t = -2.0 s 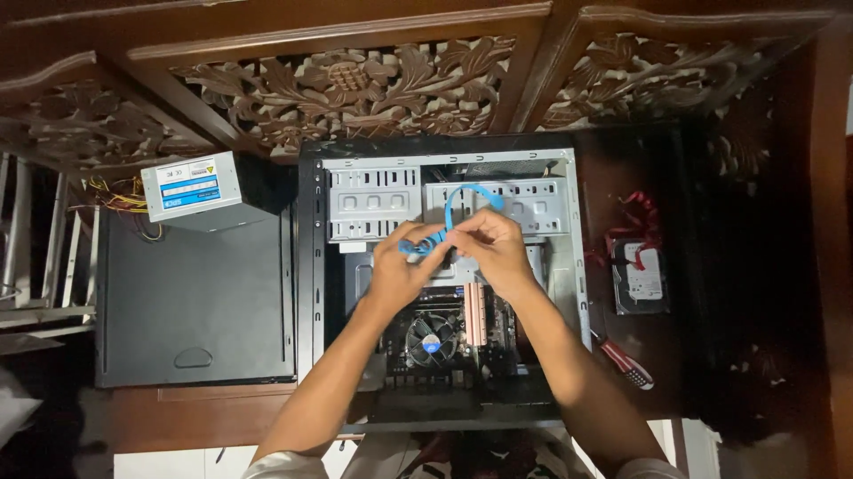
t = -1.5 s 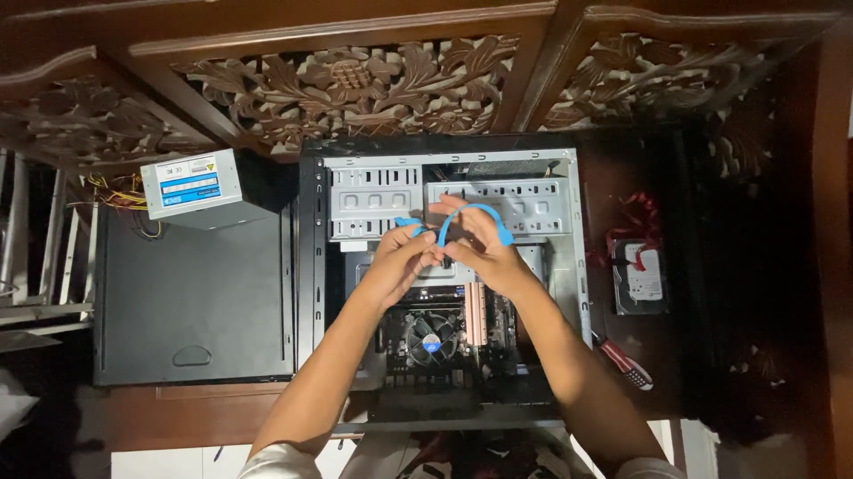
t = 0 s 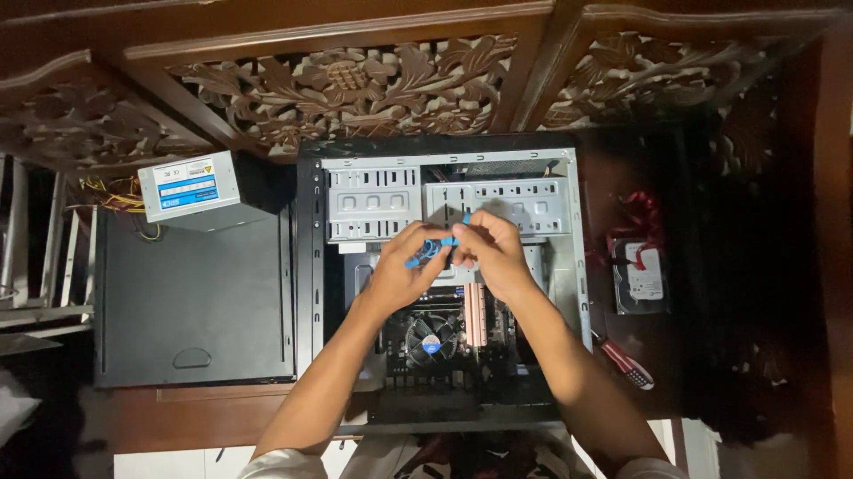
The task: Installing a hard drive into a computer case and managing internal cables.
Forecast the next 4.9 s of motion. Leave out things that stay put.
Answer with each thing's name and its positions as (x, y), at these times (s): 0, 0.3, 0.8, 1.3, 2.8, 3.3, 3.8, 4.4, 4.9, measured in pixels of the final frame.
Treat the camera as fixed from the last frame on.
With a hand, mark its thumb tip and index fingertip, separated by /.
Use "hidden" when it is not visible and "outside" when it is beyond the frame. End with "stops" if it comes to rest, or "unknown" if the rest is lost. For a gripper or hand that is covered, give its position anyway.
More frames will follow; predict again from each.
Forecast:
blue coiled SATA cable: (435, 246) (436, 246) (427, 240) (432, 240) (434, 242) (419, 235) (405, 220) (414, 226) (447, 234)
left hand: (450, 244)/(455, 234) (450, 247)/(451, 235) (445, 250)/(443, 238) (443, 243)/(445, 230) (442, 250)/(445, 236) (439, 243)/(439, 233) (429, 228)/(430, 218) (433, 233)/(439, 232) (441, 246)/(456, 245)
right hand: (452, 227)/(463, 239) (452, 230)/(464, 236) (454, 228)/(451, 222) (456, 241)/(447, 226) (453, 241)/(463, 256) (449, 244)/(455, 236) (439, 247)/(439, 231) (451, 229)/(444, 243) (464, 232)/(460, 197)

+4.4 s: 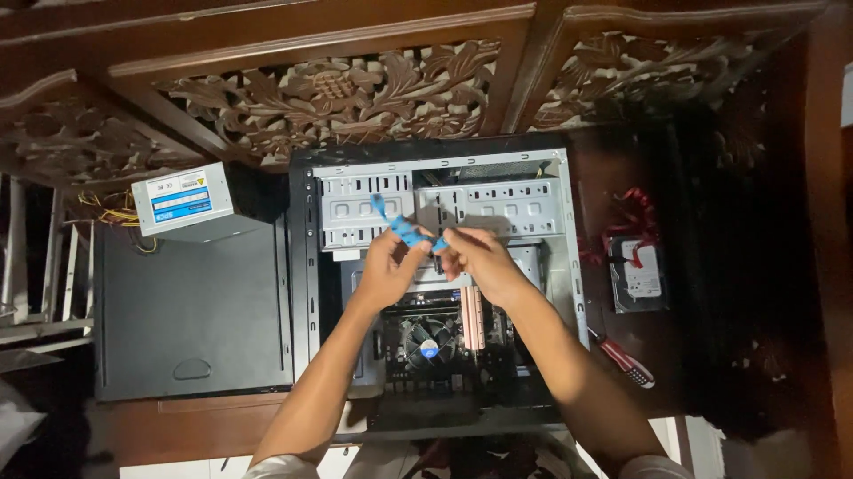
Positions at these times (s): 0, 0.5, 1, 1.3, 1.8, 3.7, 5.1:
blue coiled SATA cable: (407, 232) (439, 239) (438, 242) (452, 248) (437, 237) (425, 242) (447, 254)
left hand: (426, 238)/(432, 237) (434, 251)/(449, 249) (450, 251)/(446, 232) (458, 256)/(451, 240) (439, 240)/(443, 241) (430, 243)/(436, 244) (459, 263)/(447, 251)
right hand: (444, 233)/(438, 247) (456, 236)/(450, 202) (443, 230)/(446, 215) (449, 225)/(455, 231) (447, 247)/(452, 229) (585, 464)/(602, 462) (457, 248)/(452, 251)

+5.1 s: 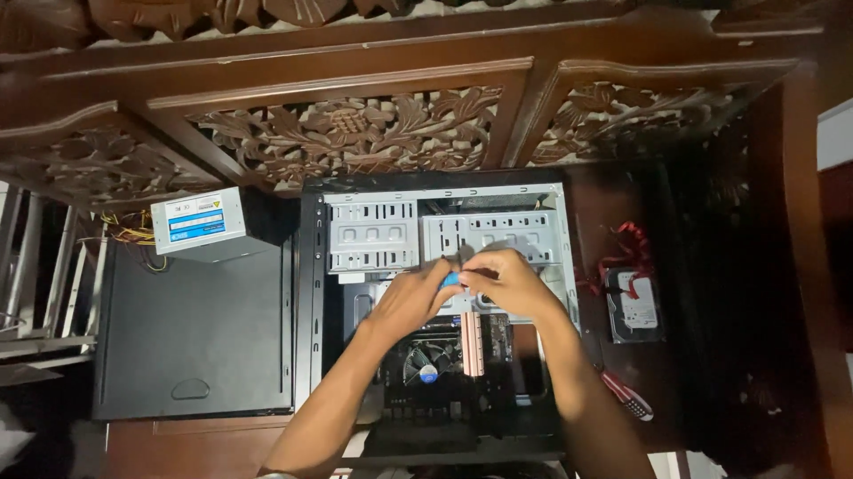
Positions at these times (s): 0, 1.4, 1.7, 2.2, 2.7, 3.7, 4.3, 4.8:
blue coiled SATA cable: (450, 279) (431, 270) (442, 273) (436, 277) (433, 277) (436, 268) (449, 279) (455, 291)
left hand: (462, 288)/(450, 277) (448, 268)/(447, 267) (452, 275)/(453, 273) (453, 273)/(458, 267) (448, 279)/(449, 269) (446, 273)/(448, 253) (456, 288)/(458, 291) (430, 276)/(437, 292)
right hand: (460, 274)/(455, 277) (453, 261)/(465, 285) (457, 260)/(468, 281) (453, 262)/(456, 281) (452, 272)/(450, 256) (460, 259)/(457, 244) (461, 261)/(460, 252) (468, 259)/(467, 256)

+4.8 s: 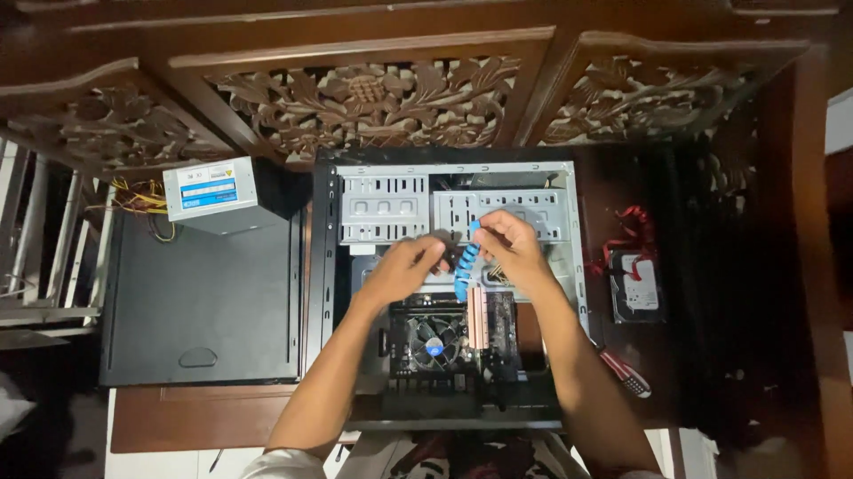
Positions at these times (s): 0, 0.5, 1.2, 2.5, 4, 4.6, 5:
blue coiled SATA cable: (465, 263) (464, 305) (456, 314) (469, 313) (474, 329) stops
left hand: (442, 246)/(447, 263) (449, 266)/(429, 288) (453, 262)/(428, 290) (455, 262)/(426, 290) (451, 260)/(429, 289) (452, 258)/(432, 280) (453, 258)/(433, 279)
right hand: (479, 232)/(477, 229) (467, 279)/(468, 271) (453, 286)/(456, 280) (459, 289)/(462, 285) (448, 284)/(457, 289) stops

